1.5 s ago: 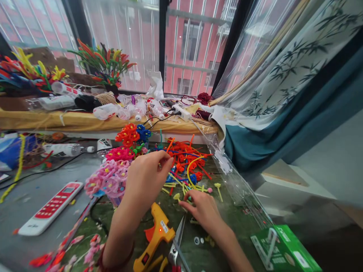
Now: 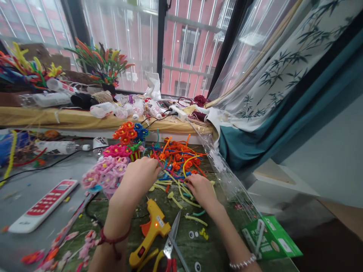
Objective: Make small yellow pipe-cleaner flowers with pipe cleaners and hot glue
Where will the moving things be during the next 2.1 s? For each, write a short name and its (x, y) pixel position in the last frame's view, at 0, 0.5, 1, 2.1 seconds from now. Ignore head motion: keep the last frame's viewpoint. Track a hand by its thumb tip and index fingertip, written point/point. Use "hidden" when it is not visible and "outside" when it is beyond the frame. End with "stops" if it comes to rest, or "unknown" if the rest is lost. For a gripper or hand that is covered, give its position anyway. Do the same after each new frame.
left hand: (157, 167)/(154, 174) (159, 167)/(154, 176) (147, 170)/(150, 175) (155, 170)/(149, 178)
right hand: (187, 184)/(184, 184) (188, 182)/(185, 182) (174, 209)/(170, 208) (205, 233)/(204, 238)

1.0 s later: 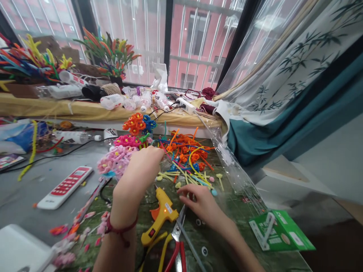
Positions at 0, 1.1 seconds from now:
left hand: (156, 159)/(159, 164) (164, 159)/(158, 167)
right hand: (182, 197)/(178, 196) (211, 222)/(210, 226)

